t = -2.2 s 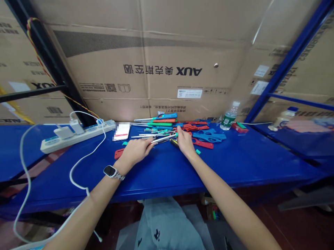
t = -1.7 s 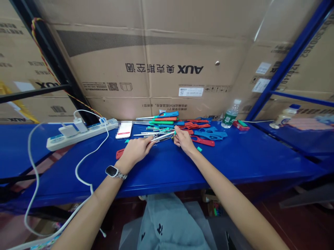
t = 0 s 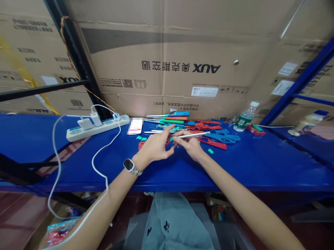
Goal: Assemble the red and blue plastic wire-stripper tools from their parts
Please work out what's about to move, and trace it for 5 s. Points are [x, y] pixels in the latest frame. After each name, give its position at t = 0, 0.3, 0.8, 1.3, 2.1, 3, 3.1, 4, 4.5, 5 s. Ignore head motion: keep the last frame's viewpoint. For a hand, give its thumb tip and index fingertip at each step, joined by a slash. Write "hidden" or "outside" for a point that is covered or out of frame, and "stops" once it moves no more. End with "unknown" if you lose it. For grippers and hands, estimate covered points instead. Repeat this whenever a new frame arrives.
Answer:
red tool with long metal tube: [173, 138] [173, 136] [169, 140] [184, 128] [177, 116] [170, 120] [170, 121] [173, 120] [177, 124] [177, 124]
small green collar cap: [172, 139] [176, 134] [172, 139] [186, 125] [172, 117] [165, 122] [164, 123] [167, 121] [173, 122] hidden
red plastic handle shell: [215, 144] [215, 144] [215, 144] [215, 144] [215, 144] hidden hidden hidden hidden [195, 132]
left hand: [173, 146]/[174, 126] [168, 142]/[165, 136] [166, 146]/[161, 147] [175, 140]/[179, 137] [162, 121]/[163, 119] [163, 132]/[166, 131] [163, 133]/[166, 132] [171, 133]/[172, 134] [172, 133]/[171, 132] [177, 132]/[177, 133]
right hand: [174, 137]/[175, 138] [179, 133]/[181, 133] [171, 139]/[175, 139] [174, 137]/[174, 133] [186, 122]/[180, 117] [179, 125]/[174, 122] [178, 126]/[173, 122] [181, 123]/[180, 121] [191, 129]/[185, 128] [200, 133]/[196, 133]

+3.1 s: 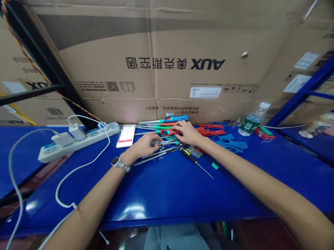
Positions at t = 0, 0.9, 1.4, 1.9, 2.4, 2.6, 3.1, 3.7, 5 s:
small green collar cap: [159, 132] [162, 129] [169, 131] hidden hidden hidden hidden hidden hidden
red plastic handle shell: hidden hidden hidden [195, 143] [213, 152] [214, 150] [219, 156] stops
second blue plastic handle shell: hidden hidden hidden hidden hidden hidden [218, 144] [226, 144] [175, 150]
left hand: [158, 144]/[162, 143] [168, 144]/[170, 144] [169, 144]/[168, 142] [175, 144]/[175, 144] [204, 150]/[203, 147] [207, 151]/[207, 145] [210, 144]/[211, 142] [226, 152]/[220, 146] [162, 159]/[158, 159]
right hand: [176, 134]/[170, 130] [180, 130]/[178, 128] [190, 138]/[184, 137] [202, 142]/[197, 142] [213, 152]/[212, 148] [213, 150]/[212, 149] [229, 145]/[223, 142] [224, 146]/[220, 145] [190, 141]/[187, 137]

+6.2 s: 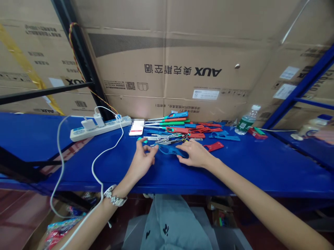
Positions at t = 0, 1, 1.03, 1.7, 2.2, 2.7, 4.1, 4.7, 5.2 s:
metal tube with thin wire: hidden hidden hidden [163, 141] [169, 137] [167, 134] [170, 119] [162, 123] [164, 134]
left hand: [161, 145]/[153, 141] [165, 146]/[164, 145] [165, 146]/[164, 145] [167, 142]/[164, 142] [172, 138]/[172, 135] [169, 133]/[169, 133] [174, 116]/[176, 115] [166, 121]/[168, 120] [170, 133]/[172, 131]
right hand: [177, 155]/[175, 151] [178, 140]/[176, 140] [177, 141]/[176, 140] [178, 143]/[177, 140] [175, 136]/[173, 136] [181, 137]/[179, 136] [177, 132]/[178, 132] [173, 119]/[174, 122] [179, 130]/[182, 127]

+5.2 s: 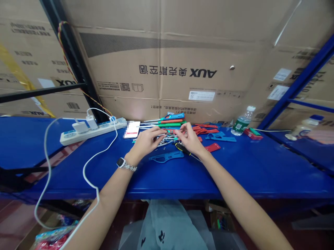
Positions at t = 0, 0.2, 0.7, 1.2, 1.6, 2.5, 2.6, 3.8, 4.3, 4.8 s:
metal tube with thin wire: [159, 137] [160, 138] [161, 140] [162, 141] [161, 140] [163, 141] [163, 140] [162, 141] [149, 141] [146, 141]
left hand: [165, 135]/[167, 133] [166, 137]/[168, 135] [169, 140]/[168, 139] [167, 141]/[168, 141] [167, 141]/[168, 140] [168, 142]/[171, 141] [168, 142]/[171, 143] [167, 140]/[167, 136] [163, 140]/[163, 136] [160, 140]/[158, 141]
right hand: [175, 132]/[177, 129] [173, 136]/[173, 136] [170, 140]/[170, 142] [170, 144]/[168, 139] [171, 142]/[169, 142] [169, 143]/[168, 143] [170, 144]/[169, 145] [169, 144]/[167, 142] [176, 154]/[164, 143] [172, 139]/[168, 139]

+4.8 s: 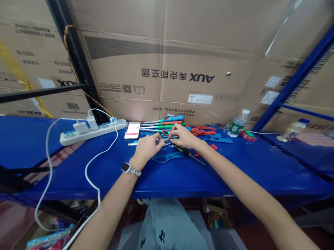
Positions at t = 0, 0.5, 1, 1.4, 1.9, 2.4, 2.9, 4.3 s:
left hand: [161, 141]/[159, 142] [161, 138]/[160, 140] [165, 136]/[161, 145] [165, 136]/[160, 144] [161, 132]/[159, 142] stops
right hand: [172, 141]/[169, 140] [174, 137]/[172, 136] [174, 138]/[173, 138] [173, 139]/[172, 132] [178, 139]/[182, 141] [172, 149]/[171, 150] [168, 149]/[167, 144] [165, 147]/[168, 147]

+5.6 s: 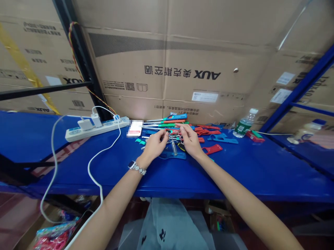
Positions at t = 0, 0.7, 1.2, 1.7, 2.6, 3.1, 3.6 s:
left hand: [168, 133]/[165, 140] [170, 135]/[166, 144] [168, 131]/[171, 142] [163, 127]/[168, 144] [162, 128]/[169, 145] [168, 139]/[168, 145] [164, 139]/[171, 141]
right hand: [180, 127]/[173, 125] [174, 134]/[177, 143] [179, 133]/[181, 140] [178, 132]/[179, 138] [176, 133]/[179, 139] [174, 137]/[175, 135] [173, 139]/[171, 139]

